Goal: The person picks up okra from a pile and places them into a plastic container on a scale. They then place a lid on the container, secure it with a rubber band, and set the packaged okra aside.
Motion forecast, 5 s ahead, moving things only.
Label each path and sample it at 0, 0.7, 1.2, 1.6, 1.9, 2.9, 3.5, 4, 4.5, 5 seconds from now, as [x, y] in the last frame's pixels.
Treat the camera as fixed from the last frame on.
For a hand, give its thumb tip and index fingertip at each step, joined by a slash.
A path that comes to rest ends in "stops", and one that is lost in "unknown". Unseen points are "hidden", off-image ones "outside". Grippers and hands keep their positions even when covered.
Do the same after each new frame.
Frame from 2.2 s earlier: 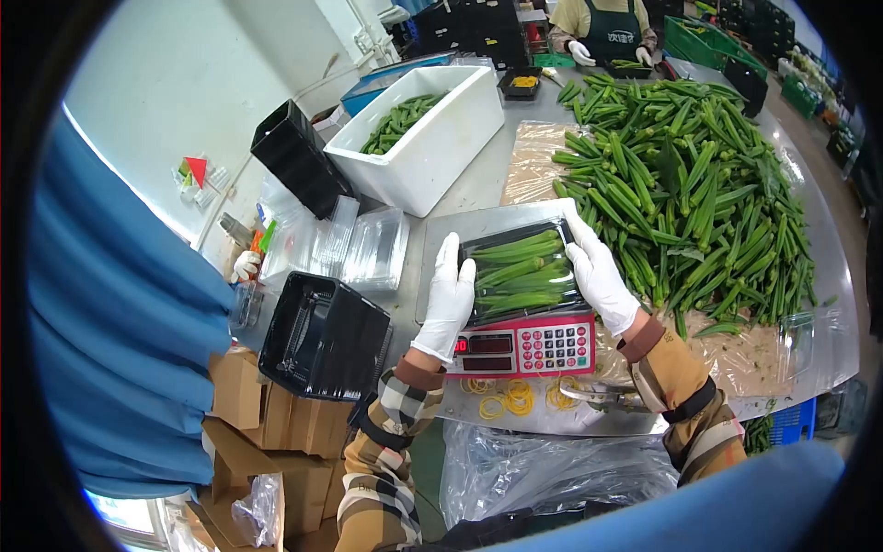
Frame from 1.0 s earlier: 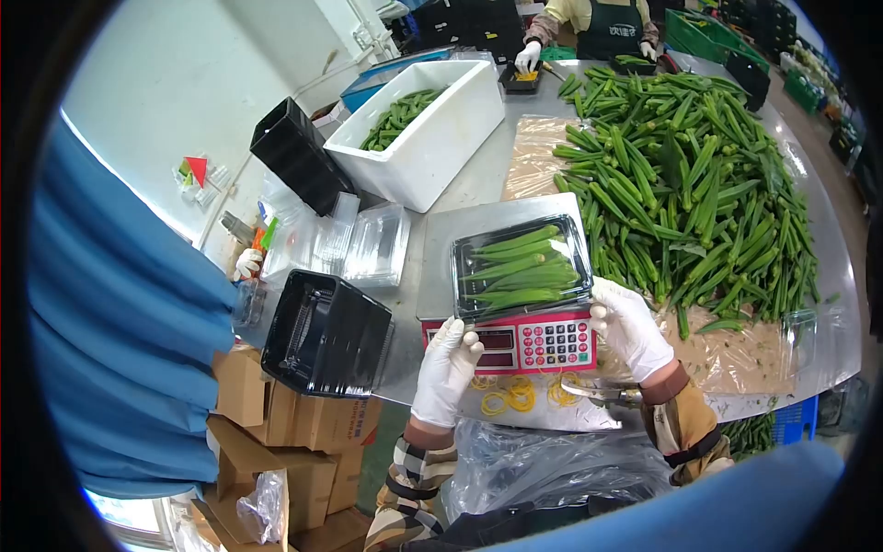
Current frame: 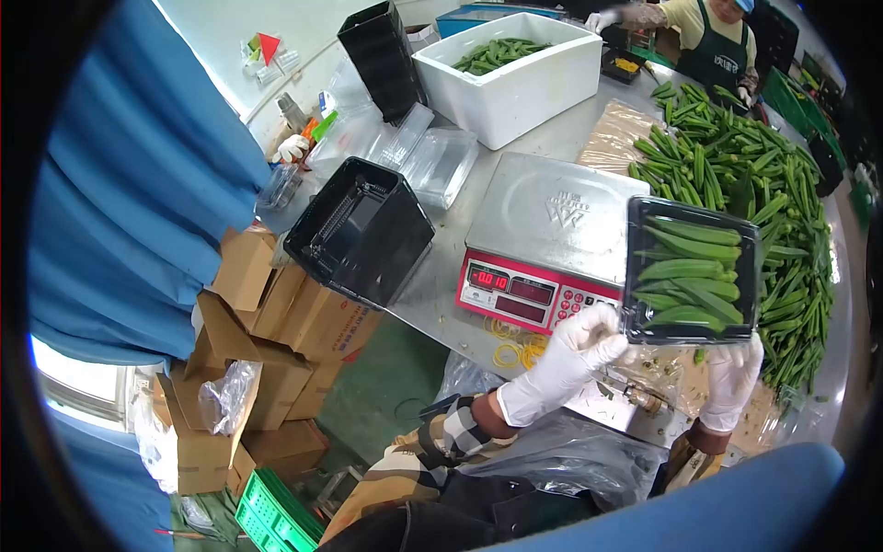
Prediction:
black plastic tray with okra: [690, 272] [598, 238] [603, 239] [597, 237] [595, 235] [589, 231] stops
clear plastic lid: [691, 270] [605, 235] [609, 234] [607, 232] [605, 232] [491, 194] [496, 185] [609, 219] [597, 224] [593, 222]
okra pod: hidden hidden hidden hidden hidden [758, 333] [625, 215] hidden hidden hidden
left hand: [619, 341]/[612, 337] [567, 256]/[538, 181] [580, 234]/[555, 181] [584, 236]/[560, 185] [571, 220]/[548, 178] [419, 220]/[426, 197] [412, 215]/[412, 190] [544, 186]/[529, 161] [541, 193]/[536, 168] [538, 195]/[540, 170]
right hand: [755, 338]/[751, 330] [651, 229]/[672, 188] [652, 227]/[660, 199] [657, 236]/[662, 205] [656, 231]/[663, 208] [756, 337]/[768, 338] [637, 235]/[642, 231] [671, 218]/[681, 180] [648, 231]/[659, 202] [650, 222]/[657, 196]

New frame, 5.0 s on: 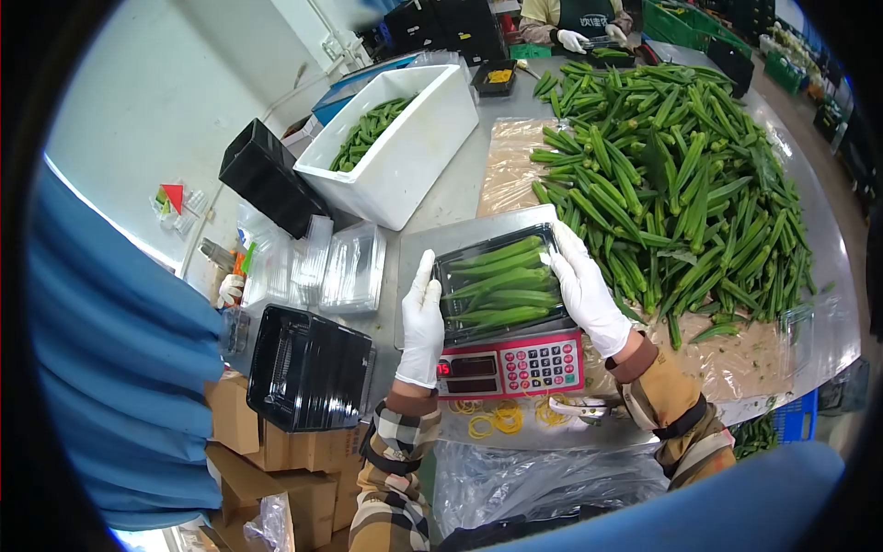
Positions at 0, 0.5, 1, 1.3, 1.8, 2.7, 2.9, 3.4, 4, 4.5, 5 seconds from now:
black plastic tray with okra: [498, 286] [502, 286] [500, 287] [501, 288] [504, 284] [510, 291] [545, 308] [557, 422] [414, 391] [465, 412] [513, 436]
clear plastic lid: [498, 283] [502, 281] [502, 283] [504, 285] [506, 279] [508, 286] [542, 302] [552, 420] [405, 387] [441, 415] [487, 437]
left hand: [435, 281]/[429, 252] [440, 283]/[427, 252] [438, 342]/[439, 329] [434, 345]/[437, 334] [406, 272]/[418, 272] [407, 300]/[431, 287] [441, 327]/[466, 312] [549, 448]/[553, 415] [403, 421]/[415, 397] [441, 449]/[474, 410] [499, 468]/[527, 429]
right hand: [557, 256]/[555, 223] [559, 263]/[559, 229] [515, 258]/[519, 220] [518, 257]/[519, 221] [550, 220]/[545, 222] [618, 279]/[604, 284] [660, 297]/[645, 294] [652, 354]/[635, 363] [558, 419]/[558, 413] [558, 410]/[559, 404] [565, 423]/[567, 417]

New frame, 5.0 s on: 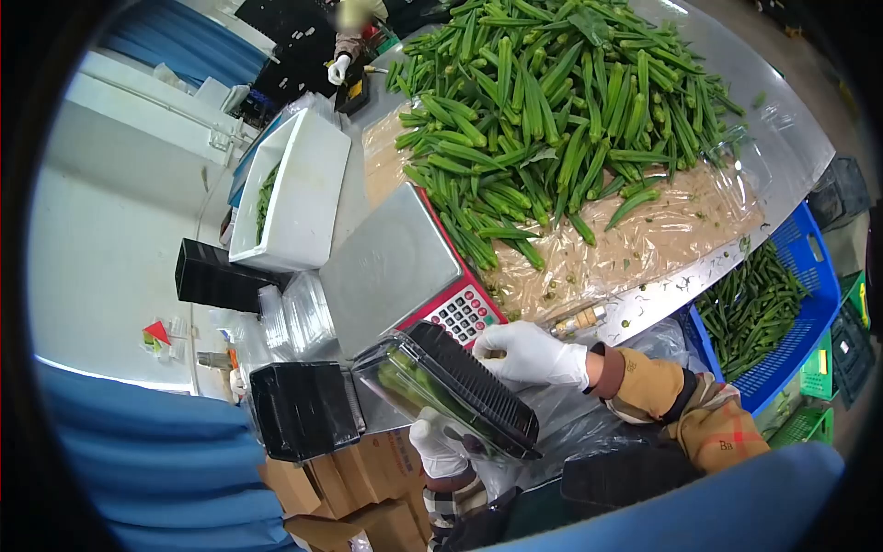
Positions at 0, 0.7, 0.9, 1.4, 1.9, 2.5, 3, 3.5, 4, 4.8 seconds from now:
black plastic tray with okra: [453, 392] [569, 395] [562, 402] [548, 410] [494, 387] [340, 167] [352, 172] stops
clear plastic lid: [433, 402] [570, 398] [563, 405] [548, 413] [493, 389] [338, 165] [350, 170] stops
yellow rubber band: [470, 351] [527, 309] [564, 318] [517, 355] [475, 404] [345, 174] stops
empty black plastic tray: [294, 410] [294, 410] [294, 410] [294, 410] [294, 410] [294, 410] [294, 410] [290, 411] [343, 291] [365, 280]
left hand: [421, 422]/[440, 381] [502, 398]/[509, 348] [489, 410]/[501, 364] [482, 413]/[494, 368] [437, 396]/[439, 368] [300, 172]/[312, 183] [271, 323]/[249, 310] [289, 429]/[290, 427] [341, 336]/[334, 331] [569, 350]/[561, 354]
right hand: [478, 363]/[481, 357] [527, 304]/[508, 307] [578, 336]/[554, 330] [559, 366]/[532, 355] [572, 432]/[525, 403] [584, 305]/[568, 275] [580, 305]/[564, 279] [557, 355]/[537, 328] [554, 381]/[533, 352] [572, 340]/[558, 315]

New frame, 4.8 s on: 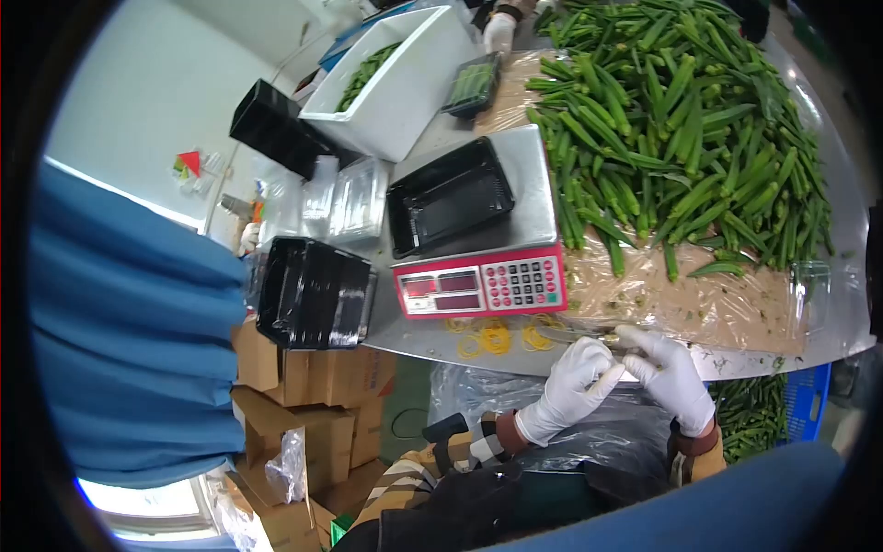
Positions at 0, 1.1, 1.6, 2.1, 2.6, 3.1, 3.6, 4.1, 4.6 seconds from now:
okra pod: hidden [704, 191] [860, 351] hidden hidden hidden hidden hidden hidden
left hand: [618, 370]/[610, 370] [625, 382]/[621, 386] [629, 385]/[627, 388] [625, 382]/[624, 387] [638, 387]/[635, 390] [643, 387]/[640, 388] [685, 220]/[686, 202] [702, 157]/[693, 104] [674, 273]/[710, 227]
right hand: [627, 362]/[625, 333] [687, 205]/[695, 217] [840, 303]/[836, 286] [753, 186]/[786, 159] [761, 226]/[786, 187] [840, 322]/[856, 299] [824, 262]/[846, 233] [737, 171]/[762, 143] [748, 267]/[782, 232]

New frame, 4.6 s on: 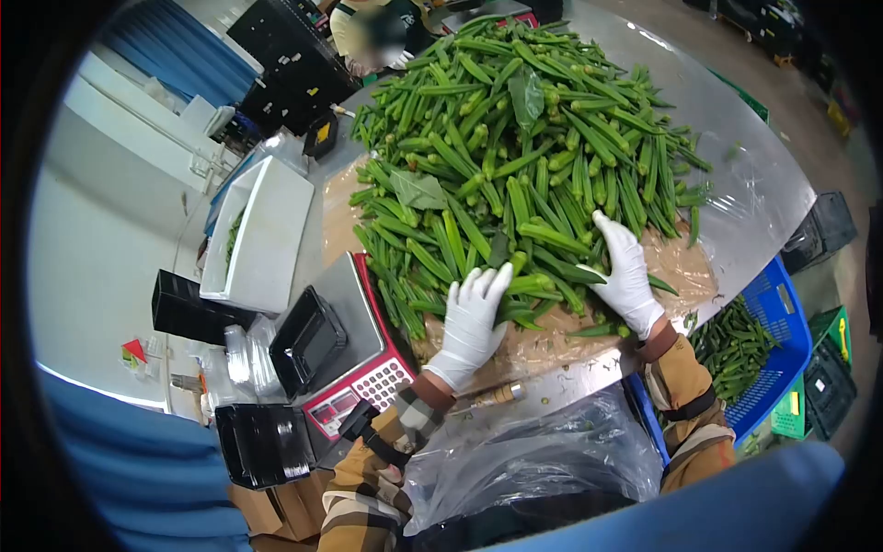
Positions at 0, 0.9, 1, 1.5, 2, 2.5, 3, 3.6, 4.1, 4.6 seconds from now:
bunch of okra pods: hidden [526, 269] [507, 317] [519, 409] [508, 416] [475, 416] [465, 413] [462, 409] [459, 410] [454, 410]
left hand: [502, 320]/[507, 266] [464, 401]/[446, 370] [454, 398]/[432, 367] [517, 431]/[532, 412] [509, 428]/[526, 418] [493, 423]/[499, 415] [487, 417]/[496, 410] [480, 409]/[485, 394] [477, 410]/[482, 392] [468, 417]/[476, 393]
right hand: [583, 268]/[601, 213] [567, 282]/[567, 276] [552, 316]/[549, 317] [526, 367]/[525, 387] [537, 363]/[530, 355] [541, 317]/[543, 308] [554, 343]/[536, 356] [530, 350]/[526, 324] [523, 373]/[517, 383] [535, 342]/[543, 316]

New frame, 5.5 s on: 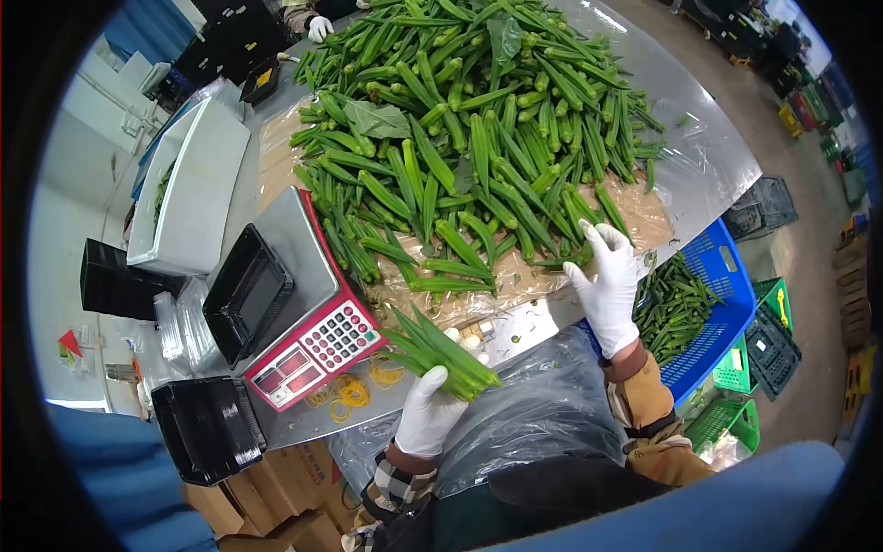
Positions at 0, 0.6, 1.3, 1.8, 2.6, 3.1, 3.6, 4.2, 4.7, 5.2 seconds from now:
bunch of okra pods: [441, 357] [461, 366] [453, 352] [459, 362] [441, 355] [432, 359] [446, 358] [456, 365] [454, 360] [443, 364]
short okra pod: [546, 178] [546, 178] [546, 178] [546, 178] [546, 178] [548, 179] [706, 250] hidden hidden hidden
left hand: [443, 371]/[450, 333] [441, 380]/[475, 331] [471, 356]/[476, 322] [477, 367]/[481, 349] [440, 355]/[465, 327] [433, 370]/[448, 333] [441, 372]/[463, 329] [454, 374]/[472, 336] [452, 365]/[469, 329] [451, 369]/[462, 341]
right hand: [576, 264]/[587, 227] [641, 235]/[638, 224] [511, 371]/[490, 354] [612, 197]/[609, 168] [487, 357]/[487, 336] [563, 176]/[565, 164] [727, 210]/[735, 195] [613, 264]/[606, 269] [525, 329]/[518, 327] [513, 272]/[540, 223]

